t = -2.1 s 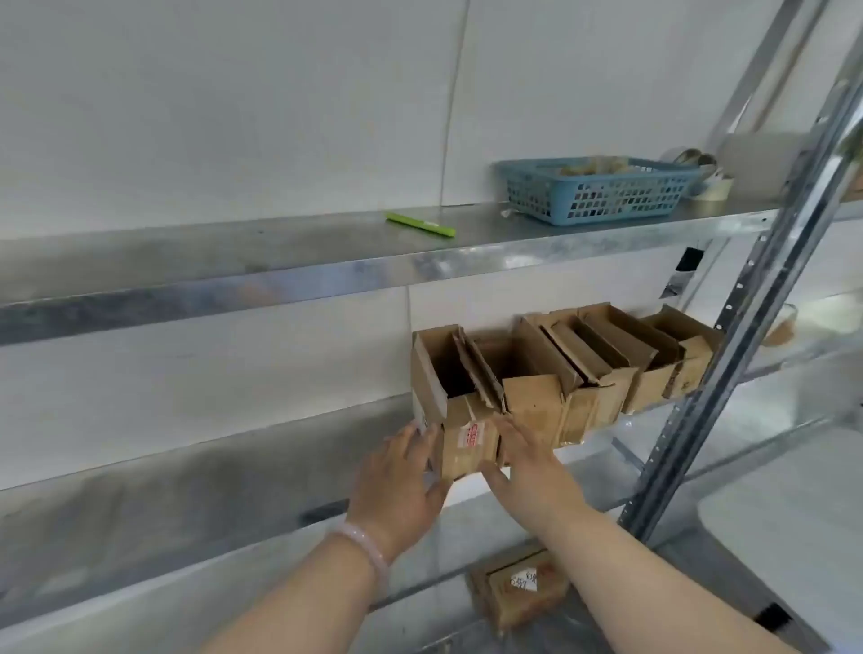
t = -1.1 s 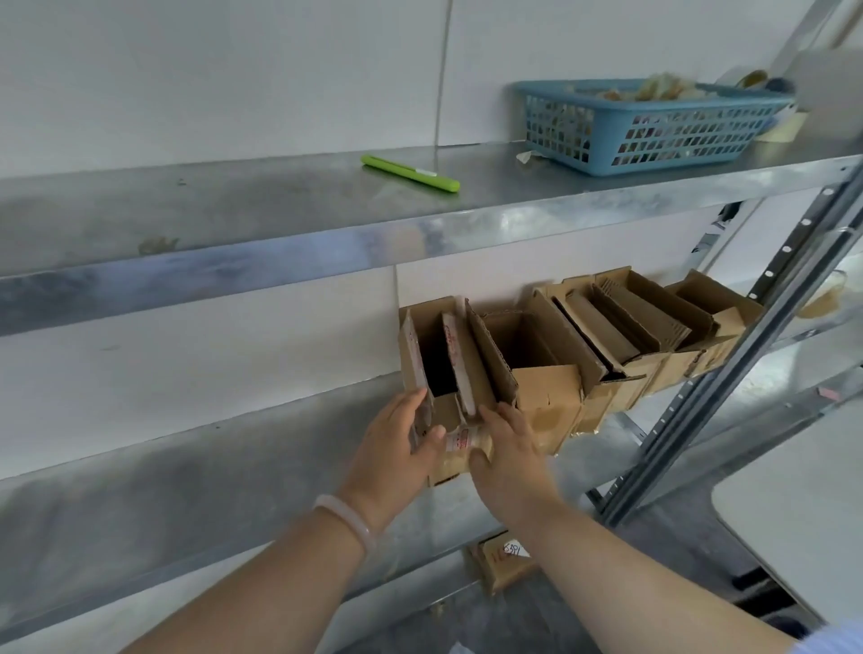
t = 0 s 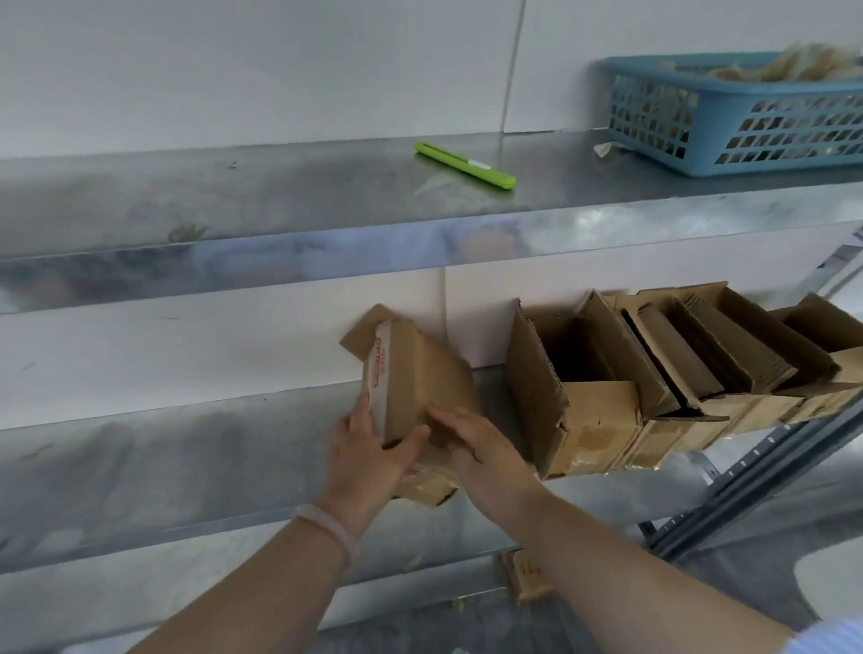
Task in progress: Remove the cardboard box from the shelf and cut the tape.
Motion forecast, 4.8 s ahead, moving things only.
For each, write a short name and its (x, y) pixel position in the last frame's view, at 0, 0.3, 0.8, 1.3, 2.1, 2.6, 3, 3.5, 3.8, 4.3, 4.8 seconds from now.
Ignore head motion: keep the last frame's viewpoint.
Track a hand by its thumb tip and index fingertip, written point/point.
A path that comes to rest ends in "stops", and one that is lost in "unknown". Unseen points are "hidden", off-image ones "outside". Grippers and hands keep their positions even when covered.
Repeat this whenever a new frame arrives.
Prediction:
small brown cardboard box: (418, 398) (406, 427) (382, 395) (376, 415) (371, 411) (376, 410) (385, 407) (388, 404) (388, 407) (387, 411) (379, 417)
left hand: (429, 423)/(376, 382) (376, 444)/(365, 425) (317, 416)/(307, 433) (330, 438)/(328, 428) (333, 438)/(309, 426) (326, 437)/(307, 409) (375, 412)/(361, 397) (390, 405)/(388, 386) (392, 404)/(392, 382) (388, 406)/(393, 378) (380, 416)/(389, 392)
right hand: (451, 440)/(428, 408) (429, 434)/(454, 424) (417, 418)/(414, 356) (384, 444)/(367, 396) (366, 440)/(352, 402) (385, 439)/(364, 397) (440, 422)/(451, 380) (459, 419)/(458, 418) (456, 419)/(454, 423) (473, 384)/(476, 387) (460, 395)/(466, 378)

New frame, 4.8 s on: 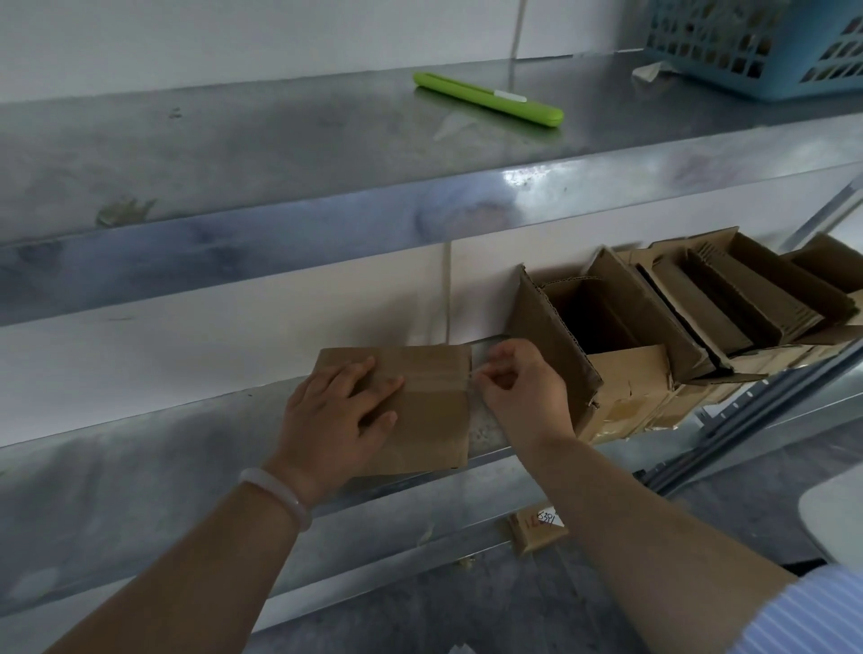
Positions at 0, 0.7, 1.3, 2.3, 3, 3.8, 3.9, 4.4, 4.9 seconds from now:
scrap of clear packing tape: (476, 376) (465, 392) (466, 374) (467, 346) (473, 345) (473, 361) stops
left hand: (392, 409)/(396, 380) (409, 397)/(407, 367) (407, 393)/(405, 366) (410, 392)/(404, 362) stops
right hand: (477, 377)/(484, 357) (463, 391)/(467, 390) (466, 377)/(463, 374) (465, 340)/(466, 341) (478, 335)/(480, 333) (470, 351)/(458, 350) (463, 354)/(455, 350) (466, 368)/(473, 365) (466, 364)/(468, 352)

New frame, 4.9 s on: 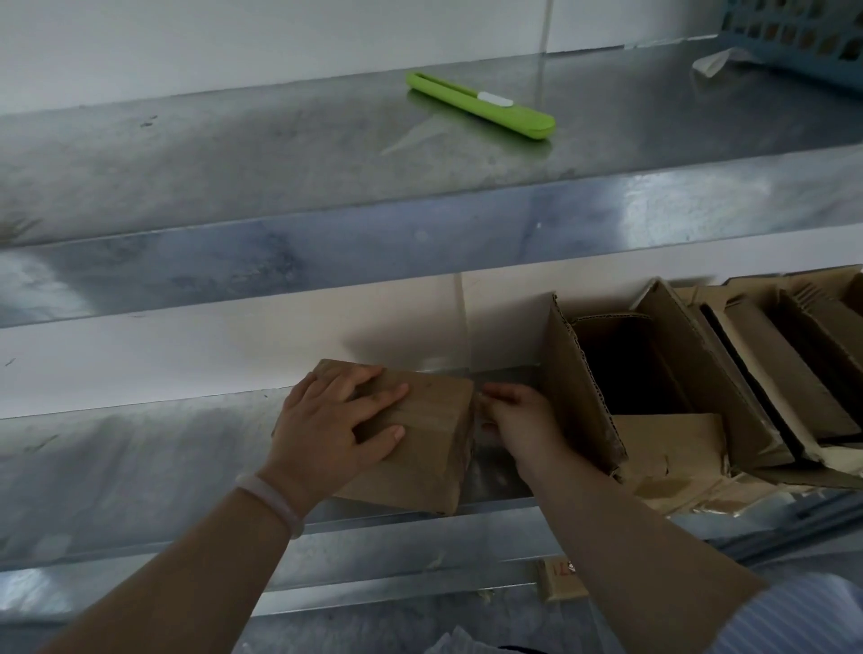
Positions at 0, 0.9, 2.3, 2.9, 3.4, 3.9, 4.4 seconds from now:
small brown cardboard box: (387, 436) (357, 437) (291, 448) (285, 450) (287, 450) (283, 457) (274, 463)
scrap of clear packing tape: (479, 402) hidden (436, 402) stops
left hand: (398, 422)/(401, 385) (338, 422)/(347, 376) (237, 469)/(219, 482) (207, 439)/(195, 448) (209, 435)/(203, 440) (206, 438)/(226, 433) (210, 431)/(199, 438)
right hand: (478, 398)/(482, 384) (357, 413)/(369, 364) (235, 445)/(283, 384) (229, 449)/(279, 386) (238, 450)/(270, 390) (231, 460)/(263, 398) (226, 471)/(256, 409)

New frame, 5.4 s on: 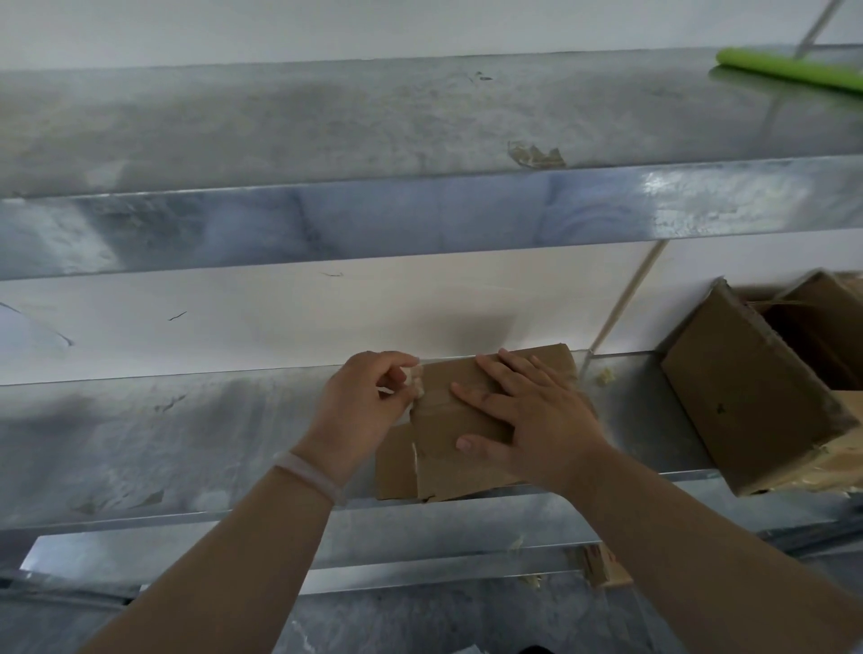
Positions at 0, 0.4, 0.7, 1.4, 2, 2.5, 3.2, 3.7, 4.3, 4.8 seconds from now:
small brown cardboard box: (491, 422) (488, 422) (484, 420) (484, 423) (484, 424) (492, 420) (490, 403) (540, 421) stops
scrap of clear packing tape: (414, 382) (415, 370) (404, 363) (389, 359) (365, 379) (360, 412) stops
left hand: (414, 387)/(418, 363) (410, 366)/(408, 369) (402, 361)/(400, 346) (388, 342)/(395, 340) (373, 375)/(374, 367) (422, 393)/(437, 377) (529, 396)/(512, 311) (598, 428)/(575, 336) (591, 423)/(573, 339) (591, 423)/(572, 333)
right hand: (460, 433)/(447, 380) (458, 432)/(446, 379) (456, 431)/(445, 377) (459, 434)/(447, 379) (459, 462)/(456, 377) (468, 447)/(467, 372) (575, 392)/(550, 354) (614, 401)/(605, 377) (620, 362)/(619, 375) (620, 360)/(615, 360)

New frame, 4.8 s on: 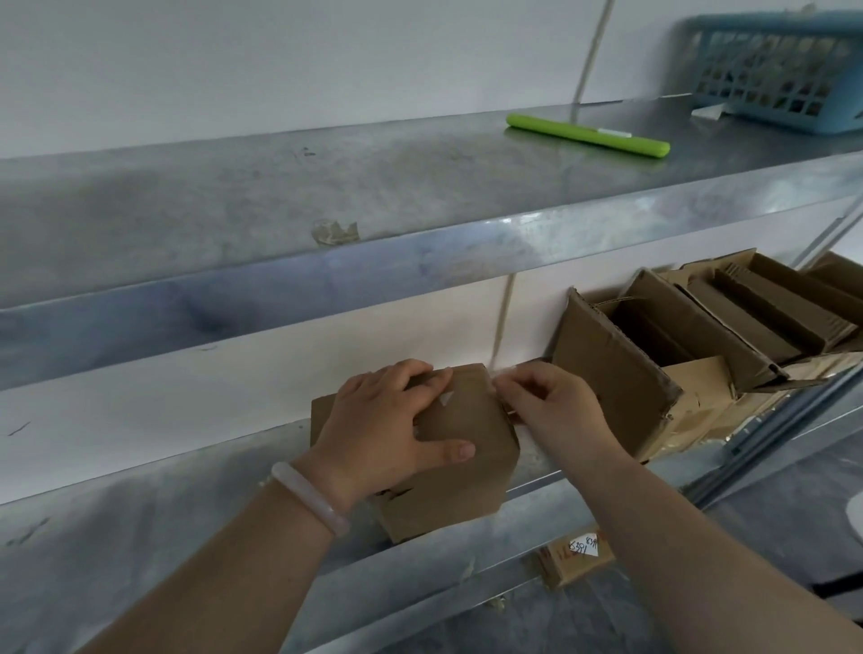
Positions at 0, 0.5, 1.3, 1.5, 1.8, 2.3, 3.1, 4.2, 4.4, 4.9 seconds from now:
small brown cardboard box: (429, 450) (431, 430) (408, 444) (406, 443) (407, 444) (406, 443) (401, 445) (400, 443) (404, 442) (417, 438)
strip of clear packing tape: (496, 380) (400, 383) (379, 424) (379, 421) (384, 423) (396, 409) (426, 396) (447, 387) (453, 384) (470, 376)
left hand: (472, 446)/(452, 362) (425, 452)/(388, 389) (384, 439)/(352, 391) (390, 446)/(352, 391) (393, 453)/(352, 391) (382, 449)/(373, 404) (383, 456)/(371, 404) (397, 445)/(391, 398) (416, 424)/(397, 404) (422, 421)/(402, 396)
right hand: (495, 379)/(492, 379) (392, 399)/(387, 398) (389, 439)/(379, 437) (387, 432)/(381, 435) (380, 432)/(392, 423) (406, 399)/(404, 401) (434, 378)/(437, 384) (453, 380)/(458, 389) (438, 381)/(449, 398) (487, 365)/(496, 365)

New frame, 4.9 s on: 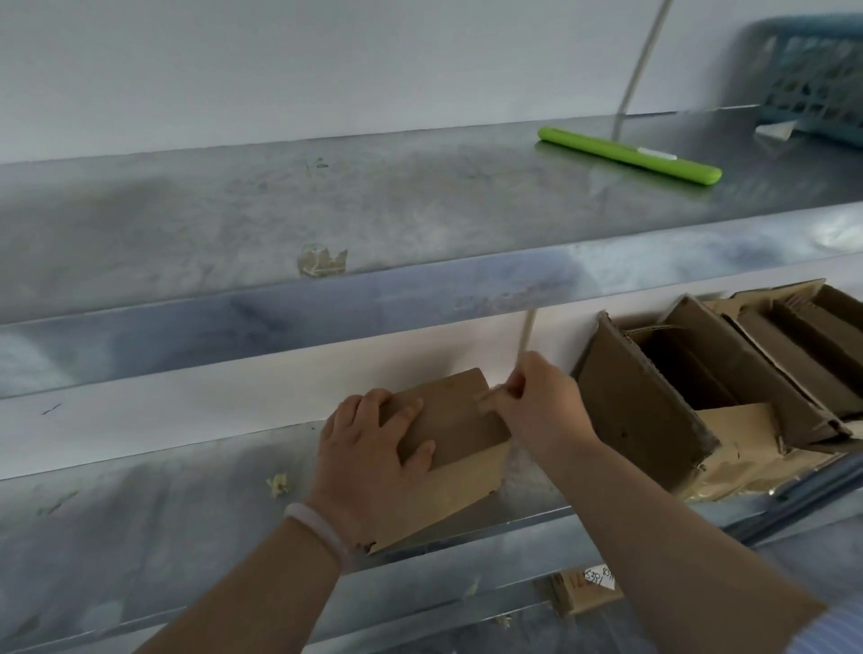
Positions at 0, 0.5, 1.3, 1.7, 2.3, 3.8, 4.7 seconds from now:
small brown cardboard box: (422, 458) (428, 452) (431, 456) (432, 456) (435, 455) (423, 461) (425, 478)
strip of clear packing tape: (483, 399) (475, 401) (488, 402) (494, 403) (499, 409) hidden hidden
left hand: (428, 442)/(411, 412) (433, 433)/(415, 415) (428, 436)/(411, 417) (429, 437)/(411, 417) (427, 434)/(412, 412) (323, 458)/(337, 456) (346, 495)/(361, 478)
right hand: (502, 389)/(511, 390) (470, 402)/(471, 389) (471, 407)/(469, 398) (493, 397)/(497, 398) (501, 409)/(499, 393) (513, 418)/(498, 421) (507, 437)/(487, 435)

